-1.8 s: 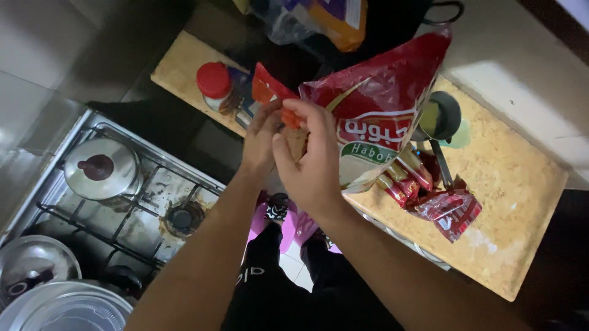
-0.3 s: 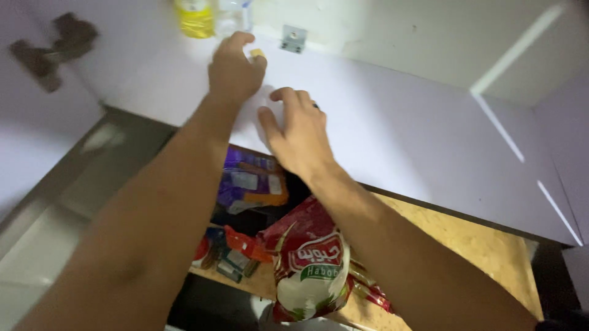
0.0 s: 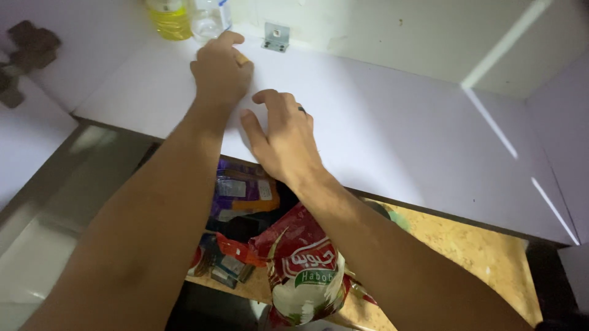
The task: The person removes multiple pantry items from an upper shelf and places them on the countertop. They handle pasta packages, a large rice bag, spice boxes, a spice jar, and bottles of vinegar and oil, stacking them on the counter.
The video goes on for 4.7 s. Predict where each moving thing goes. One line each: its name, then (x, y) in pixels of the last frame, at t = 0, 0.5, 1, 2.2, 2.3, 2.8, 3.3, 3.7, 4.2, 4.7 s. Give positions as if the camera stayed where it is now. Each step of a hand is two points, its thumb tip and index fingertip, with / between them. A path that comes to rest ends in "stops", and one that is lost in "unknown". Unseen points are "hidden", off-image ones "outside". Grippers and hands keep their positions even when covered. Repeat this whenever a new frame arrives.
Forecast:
small tan wrapped cube: (241, 59) (197, 117) (236, 275) (280, 188) (280, 189) (288, 181) stops
clear vinegar bottle with blue cap: (210, 18) (210, 18) (210, 18) (210, 18) (210, 18) (210, 18) (210, 18) (210, 18) outside (237, 17)
left hand: (245, 61)/(239, 40) (193, 131)/(166, 114) (235, 293)/(213, 280) (273, 225)/(267, 210) (271, 225)/(266, 211) (266, 222)/(263, 209) (210, 115)/(202, 97) (226, 35)/(209, 17) (244, 18)/outside (258, 43)/(214, 15)
right hand: (244, 114)/(256, 97) (237, 125)/(234, 117) (231, 288)/(229, 279) (281, 196)/(283, 193) (279, 195)/(284, 194) (279, 208)/(283, 208) (243, 124)/(249, 112) (243, 117)/(261, 96) (246, 109)/(266, 86) (246, 100)/(268, 76)

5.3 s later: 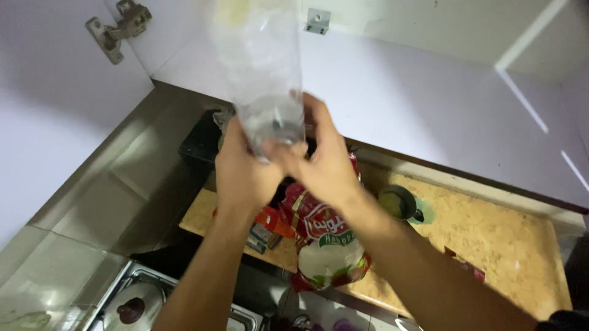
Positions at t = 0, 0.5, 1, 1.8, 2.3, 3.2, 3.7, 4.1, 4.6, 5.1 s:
clear vinegar bottle with blue cap: (264, 78) (375, 190) (425, 287) (400, 292) (406, 277) (391, 279) stops
left hand: (301, 148)/(256, 111) (392, 253)/(371, 210) (424, 307)/(419, 271) (402, 294)/(401, 268) (403, 283)/(399, 255) (389, 277)/(384, 262) (377, 209)/(377, 198) (306, 76)/(302, 59) (252, 10)/outside (270, 3)/outside
right hand: (268, 150)/(296, 95) (364, 245)/(394, 208) (415, 305)/(442, 284) (396, 296)/(411, 274) (402, 285)/(411, 271) (381, 284)/(380, 279) (364, 209)/(370, 201) (322, 93)/(327, 78) (287, 95)/(315, 70) (282, 94)/(318, 64)

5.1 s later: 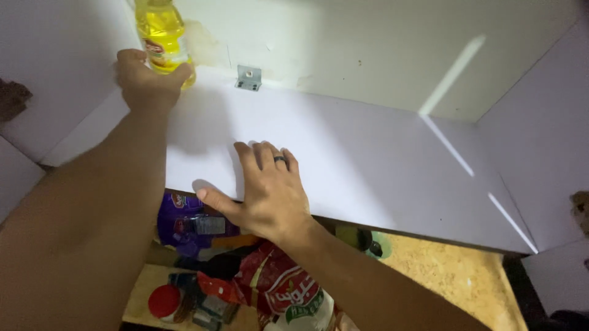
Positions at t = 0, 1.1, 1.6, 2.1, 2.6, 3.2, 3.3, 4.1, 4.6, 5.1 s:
yellow oil bottle with white cap: (166, 41) (253, 133) (378, 264) outside outside outside outside outside outside outside
left hand: (185, 71)/(134, 48) (284, 208)/(250, 169) outside/(363, 290) outside outside outside outside outside outside outside
right hand: (199, 195)/(243, 145) (244, 202)/(273, 140) outside/(377, 261) outside outside outside outside outside outside outside

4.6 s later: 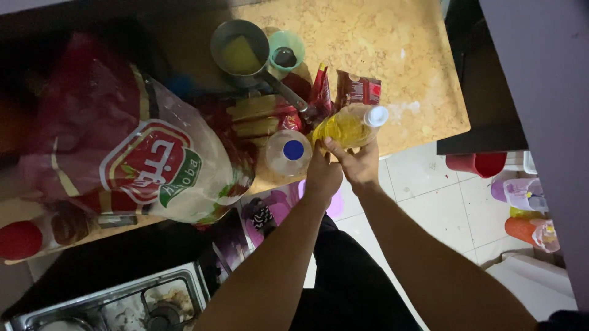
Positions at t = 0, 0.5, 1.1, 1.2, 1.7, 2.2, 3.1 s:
yellow oil bottle with white cap: (347, 129) (332, 130) stops
left hand: (335, 167)/(326, 132) (341, 166)/(334, 155) (339, 220)/(346, 184) (311, 237)/(314, 186) unknown
right hand: (328, 142)/(349, 119) (348, 155)/(346, 151) (377, 184)/(356, 175) (357, 191)/(334, 174) unknown

